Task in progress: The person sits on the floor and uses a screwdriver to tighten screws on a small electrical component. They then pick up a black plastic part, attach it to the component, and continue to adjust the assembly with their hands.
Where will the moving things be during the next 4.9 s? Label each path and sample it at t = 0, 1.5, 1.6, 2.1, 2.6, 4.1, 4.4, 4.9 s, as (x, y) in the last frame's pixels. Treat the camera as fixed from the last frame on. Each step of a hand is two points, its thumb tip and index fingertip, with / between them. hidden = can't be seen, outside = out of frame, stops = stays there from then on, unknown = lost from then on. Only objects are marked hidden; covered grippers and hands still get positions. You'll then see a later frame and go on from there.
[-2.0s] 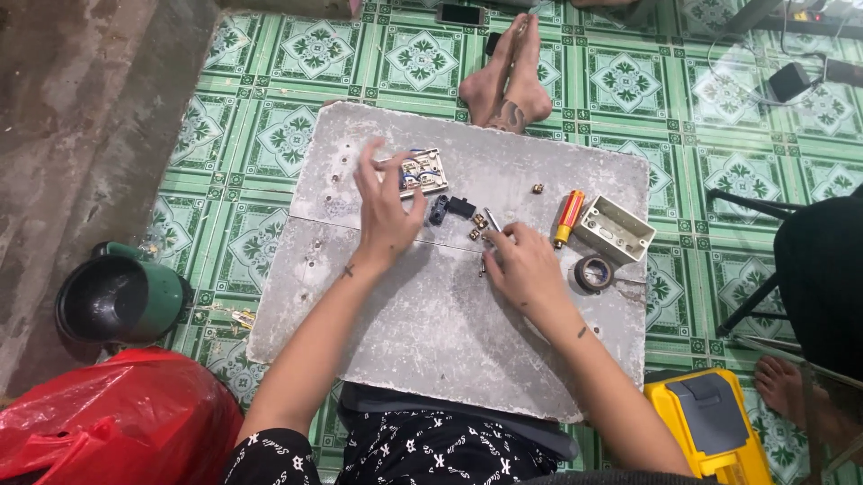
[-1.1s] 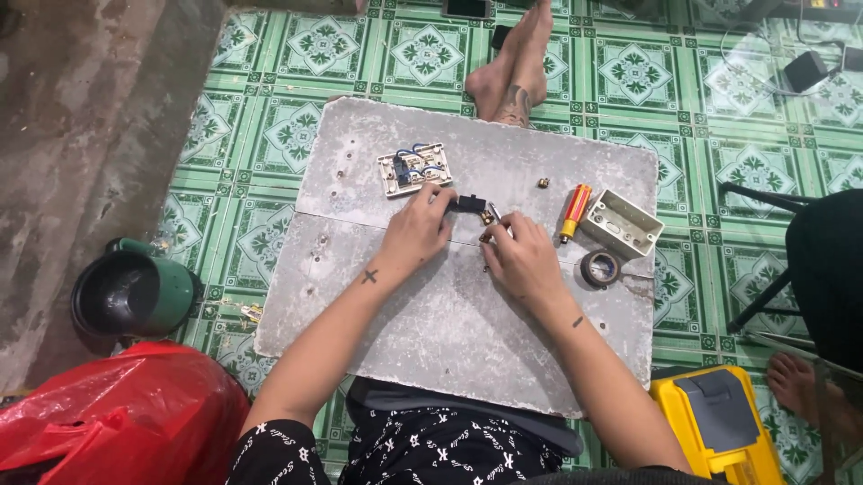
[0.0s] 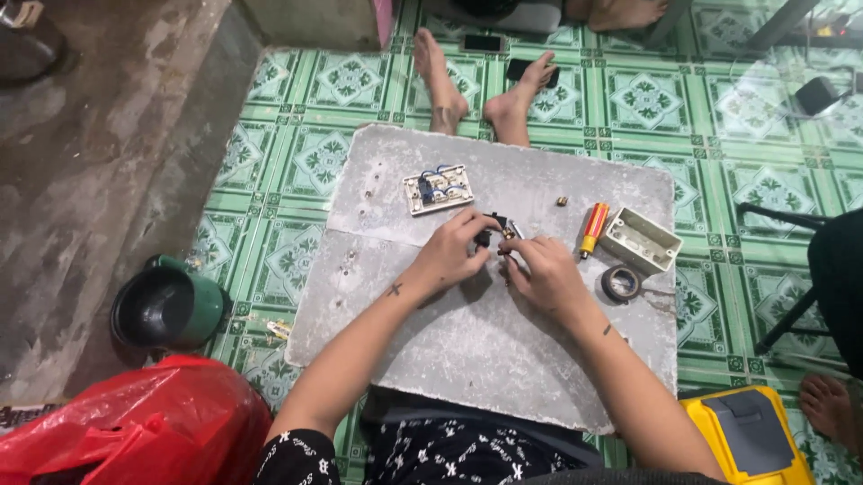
black plastic terminal cover: (481, 238) (501, 259) (502, 260) (500, 253) (502, 254) (501, 261) (504, 260) (497, 240)
left hand: (484, 248)/(501, 226) (505, 266)/(515, 249) (504, 266)/(514, 249) (496, 257)/(510, 239) (499, 259)/(510, 240) (509, 265)/(516, 245) (508, 265)/(514, 246) (497, 244)/(501, 231)
right hand: (505, 260)/(501, 247) (518, 259)/(512, 249) (518, 259)/(512, 249) (522, 255)/(514, 249) (522, 257)/(518, 249) (512, 260)/(512, 261) (512, 258)/(513, 259) (532, 239)/(516, 234)

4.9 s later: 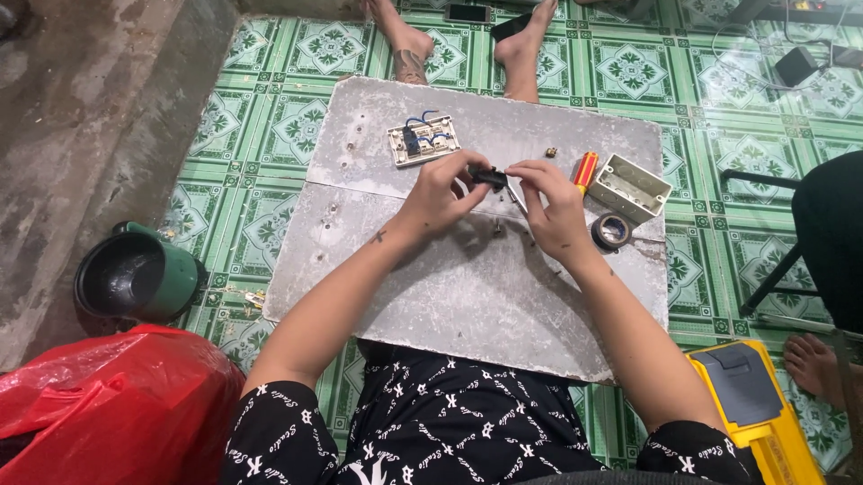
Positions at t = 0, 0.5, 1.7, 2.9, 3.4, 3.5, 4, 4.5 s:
black plastic terminal cover: (488, 176) (491, 181) (491, 184) (493, 189) stops
left hand: (488, 185)/(492, 169) (491, 189)/(491, 173) (489, 191)/(493, 172) (492, 193)/(498, 174) (494, 196)/(500, 177) (493, 196)/(498, 177) (493, 199)/(497, 188) (494, 200)/(496, 189)
right hand: (524, 178)/(507, 172) (494, 214)/(493, 200) (514, 188)/(506, 184) (510, 182)/(511, 164) (507, 197)/(510, 184) (505, 196)/(512, 186) (510, 185)/(511, 177) (513, 185)/(517, 176)

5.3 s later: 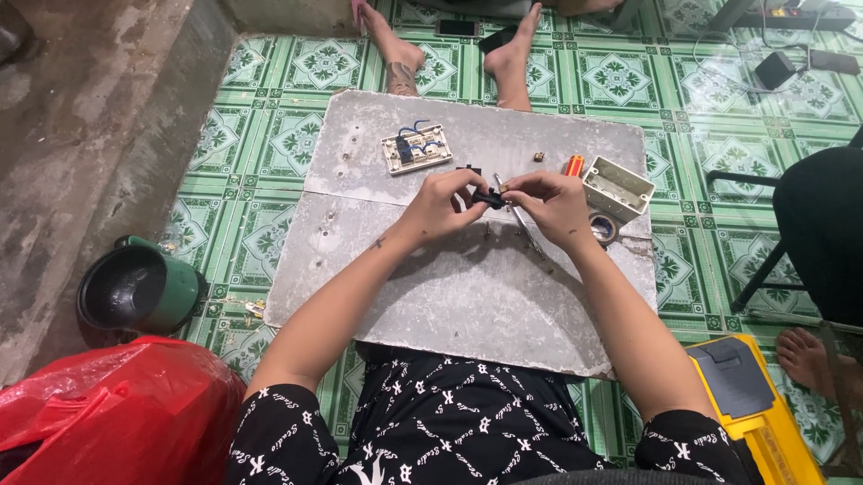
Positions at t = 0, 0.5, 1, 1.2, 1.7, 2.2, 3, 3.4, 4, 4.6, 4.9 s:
white socket plate with blue wires: (415, 150) (415, 150) (415, 150) (415, 150) (415, 150) (415, 150) (415, 150) (419, 148) (455, 149) (474, 175) (479, 176)
black plastic terminal cover: (488, 198) (489, 201) (487, 201) (487, 201) (488, 197) (493, 191) (502, 184) (501, 182) (507, 179) (511, 172) (503, 177)
left hand: (485, 204)/(489, 192) (486, 206)/(490, 194) (487, 208)/(490, 196) (485, 207)/(490, 195) (484, 201)/(489, 189) (488, 190)/(491, 175) (418, 139)/(397, 95) (430, 173)/(406, 111) (464, 178)/(444, 127) (478, 202)/(465, 174) (482, 203)/(473, 185)
right hand: (503, 195)/(510, 188) (504, 194)/(501, 190) (497, 198)/(496, 197) (498, 198)/(496, 200) (507, 192)/(496, 188) (500, 205)/(504, 189) (494, 204)/(509, 166) (493, 204)/(506, 161) (498, 200)/(514, 162) (509, 189)/(524, 152) (504, 192)/(517, 153)

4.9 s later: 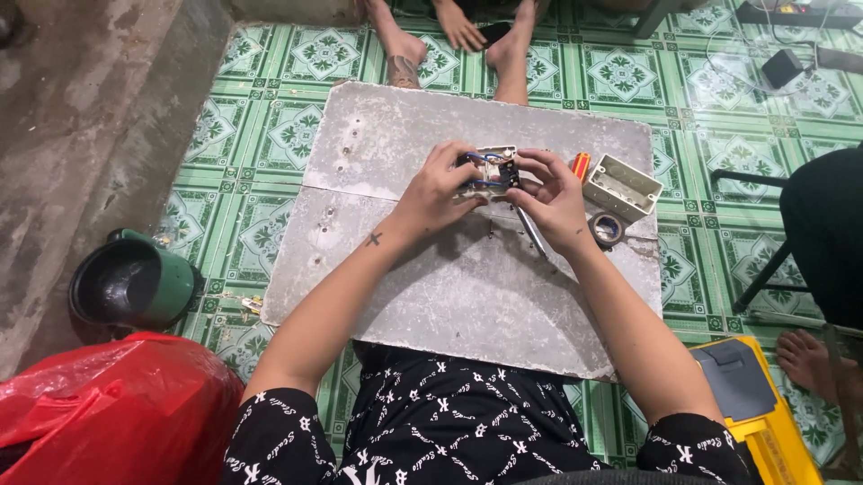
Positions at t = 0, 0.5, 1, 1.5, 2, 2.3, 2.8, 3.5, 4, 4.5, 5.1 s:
white socket plate with blue wires: (484, 172) (485, 173) (481, 178) (482, 184) (483, 184) (484, 182) (488, 189) (488, 192) stops
black plastic terminal cover: (508, 174) (517, 169) (504, 178) (499, 188) (498, 185) (498, 184) (497, 196) (500, 198) (496, 189) (498, 195) (498, 200)
right hand: (510, 190)/(523, 149) (517, 185)/(527, 148) (506, 197)/(515, 153) (497, 208)/(503, 166) (494, 205)/(498, 163) (494, 209)/(504, 168) (491, 215)/(503, 189) (481, 215)/(491, 191) (491, 207)/(503, 184) (496, 209)/(497, 184) (495, 214)/(495, 191)

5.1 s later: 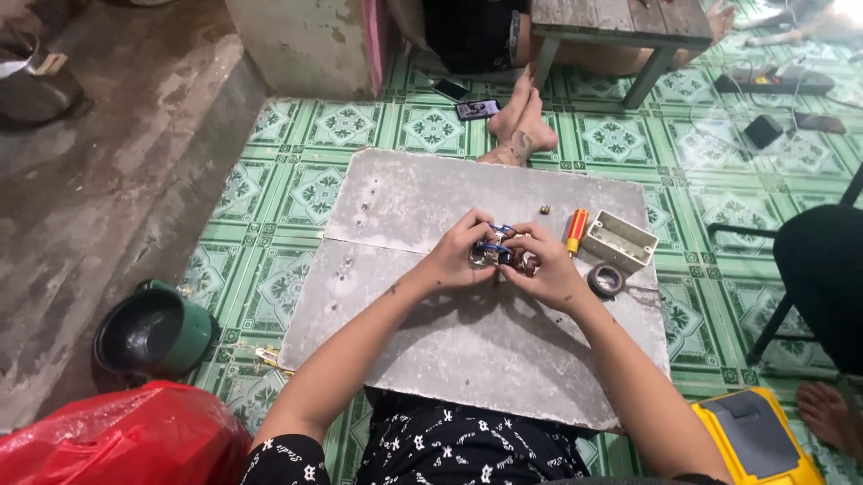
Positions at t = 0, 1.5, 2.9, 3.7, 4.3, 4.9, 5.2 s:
black plastic terminal cover: (504, 255) (507, 251) (516, 261) (508, 274) (506, 271) (512, 247) (514, 240)
left hand: (495, 268)/(490, 247) (495, 270)/(489, 243) (499, 278)/(499, 256) (494, 271)/(492, 259) (498, 267)/(491, 257) (476, 239)/(469, 234) (468, 228)/(463, 221)
right hand: (502, 268)/(501, 246) (506, 266)/(514, 247) (509, 269)/(509, 250) (494, 281)/(498, 267) (486, 275)/(498, 272) (510, 260)/(513, 253) (514, 251)/(522, 243)

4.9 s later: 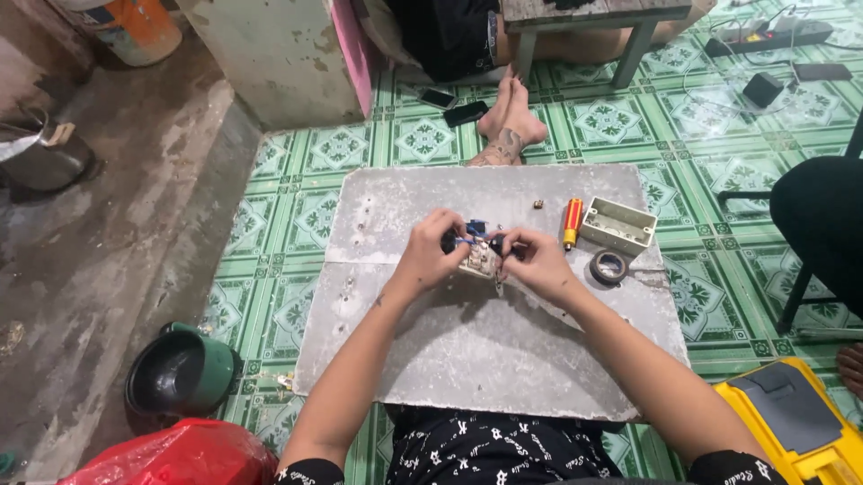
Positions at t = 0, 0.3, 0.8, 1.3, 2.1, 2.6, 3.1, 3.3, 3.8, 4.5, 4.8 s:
white socket plate with blue wires: (473, 256) (466, 245) (467, 246) (479, 264) (483, 274) (461, 261) (469, 253) stops
black plastic terminal cover: (504, 247) (505, 239) (516, 243) (511, 255) (505, 261) (521, 251) (522, 253) (519, 256) (505, 266) (476, 230) (467, 223)
left hand: (468, 243)/(460, 240) (459, 234)/(453, 226) (460, 233)/(455, 228) (483, 251)/(473, 246) (491, 266)/(484, 260) (462, 251)/(460, 242) (459, 261)/(460, 237) (471, 266)/(470, 224) (501, 277)/(507, 254) (485, 242)/(484, 230) (471, 232)/(473, 220)
right hand: (504, 260)/(506, 252) (507, 250)/(513, 241) (519, 253)/(512, 236) (487, 270)/(494, 257) (491, 278)/(493, 266) (500, 260)/(498, 251) (512, 231)/(512, 227) (513, 231)/(511, 227) (515, 241)/(510, 238) (529, 223)/(535, 218) (532, 222)/(533, 213)

